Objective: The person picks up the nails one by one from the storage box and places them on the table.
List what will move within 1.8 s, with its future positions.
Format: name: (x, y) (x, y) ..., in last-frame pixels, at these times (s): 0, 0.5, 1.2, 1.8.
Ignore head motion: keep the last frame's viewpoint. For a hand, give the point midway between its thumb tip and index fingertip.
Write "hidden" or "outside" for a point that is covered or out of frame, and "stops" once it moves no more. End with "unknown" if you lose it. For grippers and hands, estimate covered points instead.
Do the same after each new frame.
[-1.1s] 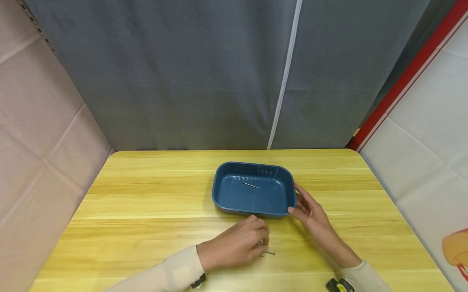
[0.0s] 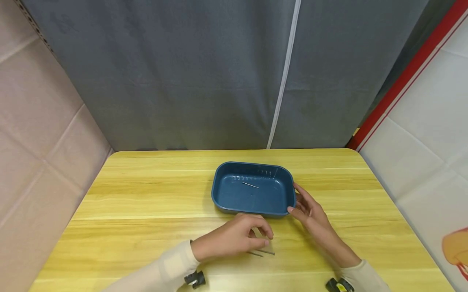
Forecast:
left hand: (271, 244) (269, 237) (262, 214) (253, 202)

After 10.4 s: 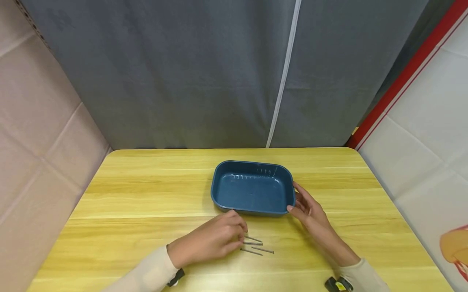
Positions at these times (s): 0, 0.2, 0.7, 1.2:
thin metal nail: (252, 243) (249, 243) (242, 244) (238, 243)
left hand: (242, 246) (237, 247) (231, 245) (229, 239)

